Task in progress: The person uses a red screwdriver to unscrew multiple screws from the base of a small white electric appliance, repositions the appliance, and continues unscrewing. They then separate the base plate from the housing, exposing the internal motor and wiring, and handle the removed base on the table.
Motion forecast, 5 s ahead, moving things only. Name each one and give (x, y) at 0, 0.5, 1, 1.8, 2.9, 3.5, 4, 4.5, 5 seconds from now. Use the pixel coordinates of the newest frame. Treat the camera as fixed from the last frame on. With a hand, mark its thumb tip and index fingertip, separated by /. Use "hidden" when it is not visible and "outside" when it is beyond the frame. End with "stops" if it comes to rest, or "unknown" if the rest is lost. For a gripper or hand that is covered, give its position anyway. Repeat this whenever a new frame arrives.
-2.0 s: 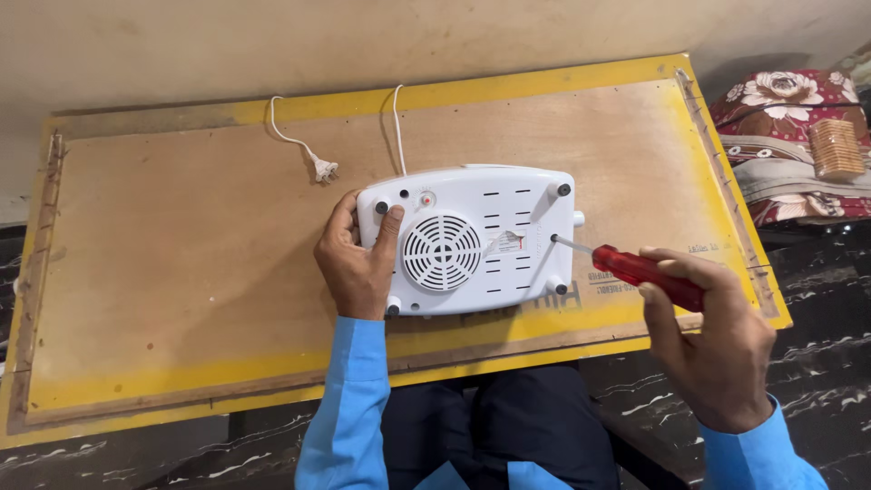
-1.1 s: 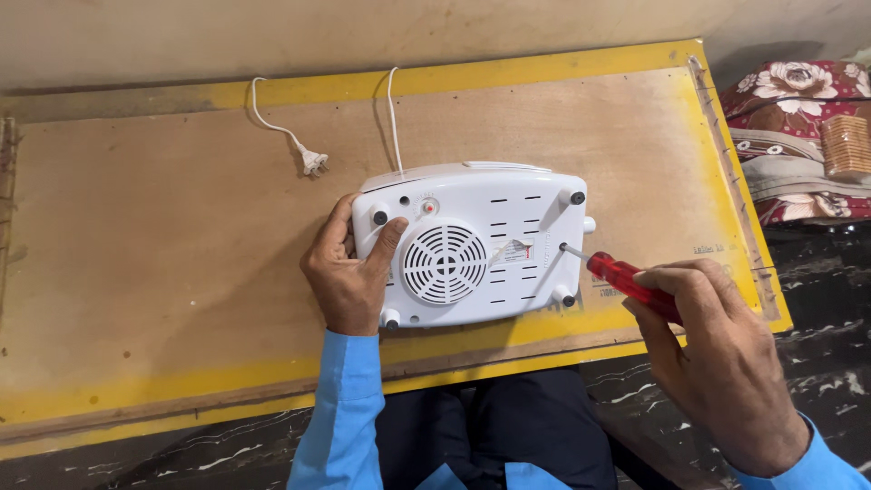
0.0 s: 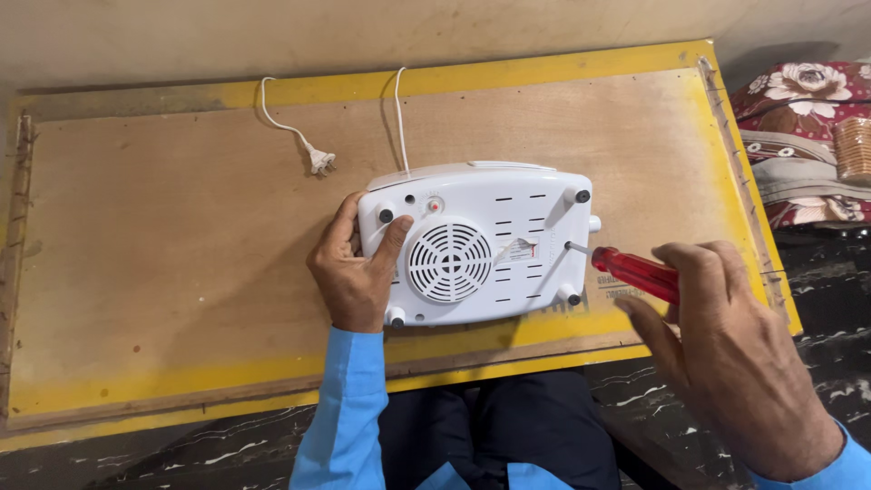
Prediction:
red-handled screwdriver: (626, 268) (623, 266) (614, 259) (622, 260) (609, 260) (616, 267) (615, 269) (620, 262) (615, 270)
right hand: (630, 302)/(671, 252) (633, 292)/(647, 252) (632, 291)/(629, 270) (619, 291)/(651, 236) (644, 292)/(622, 273) (620, 288)/(627, 256) (617, 288)/(621, 258) (628, 283)/(639, 248) (612, 300)/(629, 260)

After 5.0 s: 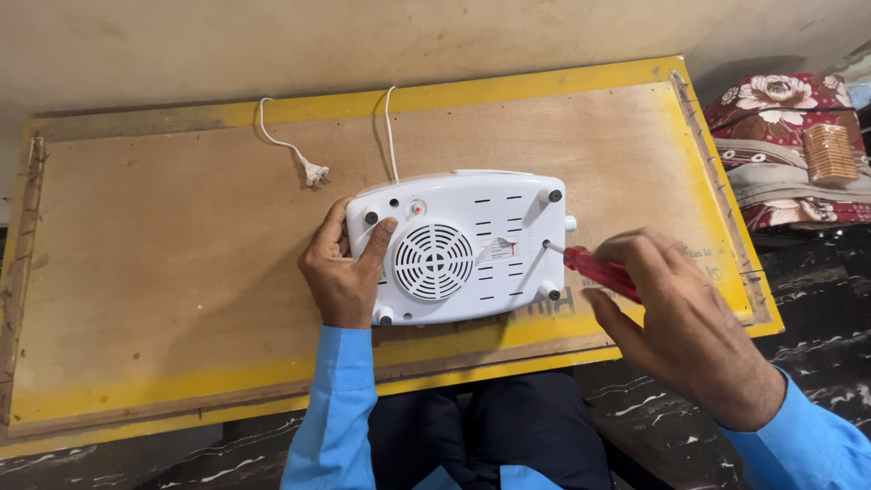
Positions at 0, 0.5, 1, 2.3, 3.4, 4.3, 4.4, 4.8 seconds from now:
red-handled screwdriver: (593, 268) (590, 256) (575, 245) (595, 254) (573, 249) (585, 254) (580, 252) (599, 259)
right hand: (592, 297)/(606, 257) (605, 280)/(607, 263) (609, 275)/(592, 258) (583, 279)/(603, 222) (616, 248)/(587, 253) (601, 287)/(601, 263) (613, 286)/(589, 266) (607, 284)/(633, 252)

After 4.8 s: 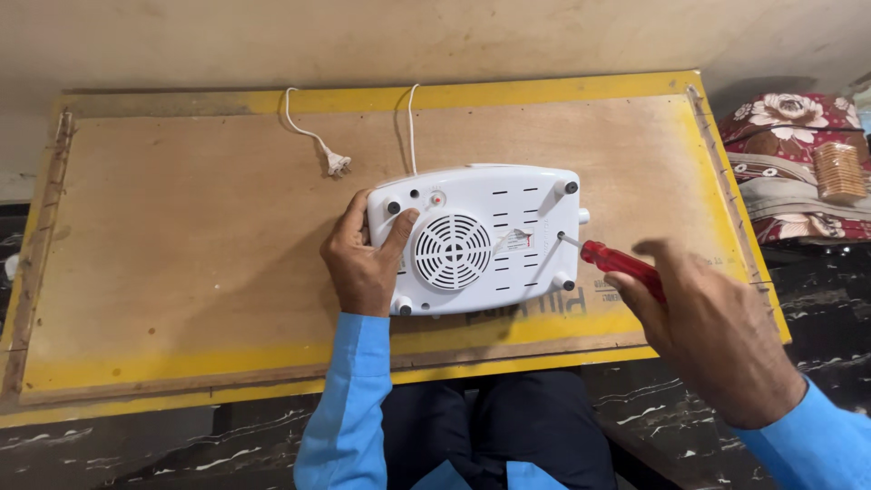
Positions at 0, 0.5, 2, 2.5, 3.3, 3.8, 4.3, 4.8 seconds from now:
right hand: (620, 284)/(647, 254) (647, 304)/(606, 271) (610, 298)/(609, 265) (604, 291)/(613, 264) (619, 295)/(642, 274) (604, 289)/(621, 270) (608, 294)/(603, 263) (600, 286)/(625, 248)

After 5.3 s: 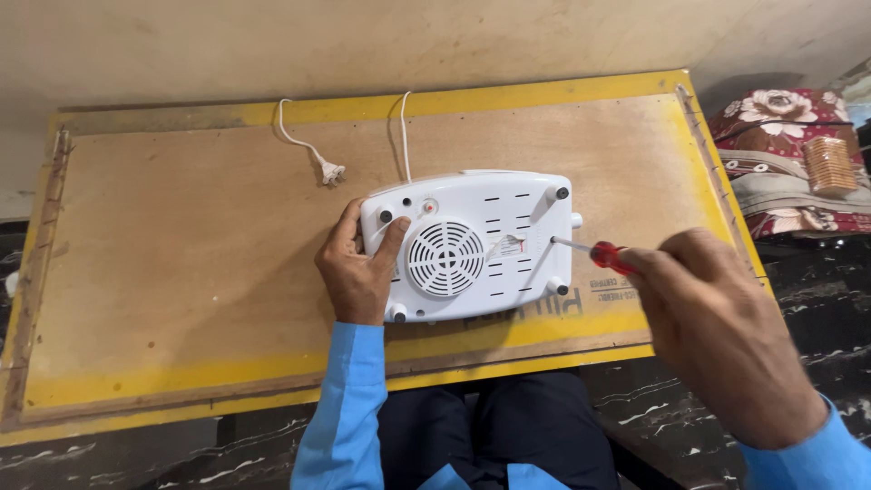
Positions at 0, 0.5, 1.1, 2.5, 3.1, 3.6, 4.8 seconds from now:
red-handled screwdriver: (611, 257) (658, 256) (592, 256) hidden (599, 282) stops
right hand: (635, 286)/(630, 260) (692, 284)/(686, 270) (604, 267)/(612, 260) (583, 237)/(570, 253) (551, 205)/(563, 173) (554, 210)/(567, 187) (543, 224)/(578, 210)

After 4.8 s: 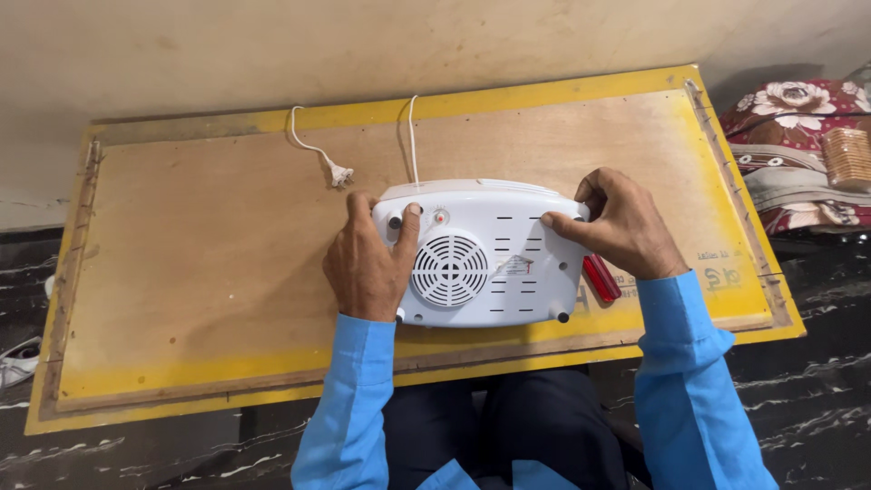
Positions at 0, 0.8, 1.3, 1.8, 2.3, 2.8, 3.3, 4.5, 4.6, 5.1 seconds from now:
red-handled screwdriver: (597, 274) (597, 274) (597, 274) (597, 274) (597, 274) (597, 274) (597, 274) (597, 274) (597, 274) (587, 256)
white electric appliance: (480, 253) (476, 248) (479, 244) (479, 258) (479, 261) (477, 250) (472, 246) (470, 240) stops
left hand: (416, 204)/(377, 206) (407, 202)/(381, 206) (428, 237)/(397, 228) (436, 285)/(397, 270) (434, 288)/(395, 273) (432, 243)/(394, 231) (419, 229)/(386, 224) (523, 185)/(495, 179) (523, 183)/(496, 179) (529, 193)/(496, 176)
right hand: (549, 222)/(584, 208) (549, 215)/(575, 198) (556, 238)/(585, 212) (549, 293)/(591, 250) (549, 292)/(596, 264) (546, 238)/(586, 217) (549, 227)/(568, 207) (586, 217)/(598, 201) (599, 239)/(613, 220) (587, 276)/(605, 266)

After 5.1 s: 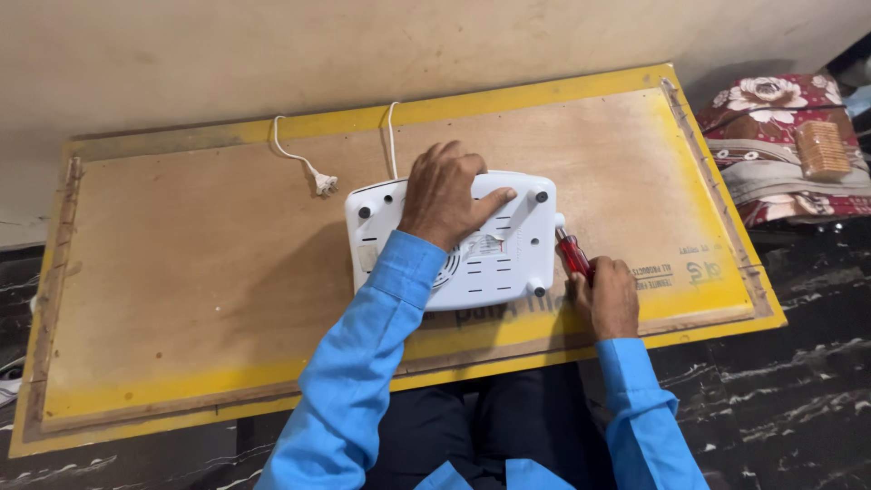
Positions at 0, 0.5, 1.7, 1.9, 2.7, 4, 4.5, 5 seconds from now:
red-handled screwdriver: (572, 255) (651, 253) (581, 256) (575, 256) (568, 256) (572, 267) stops
left hand: (513, 194)/(479, 179) (495, 180)/(459, 171) (511, 192)/(477, 177) (512, 191)/(477, 180) (512, 194)/(479, 180) (513, 199)/(482, 182) stops
right hand: (575, 273)/(592, 264) (682, 272)/(700, 262) (591, 274)/(613, 249) (582, 270)/(606, 250) (584, 274)/(600, 254) (581, 290)/(604, 268) (626, 324)/(581, 279) (583, 294)/(610, 271)

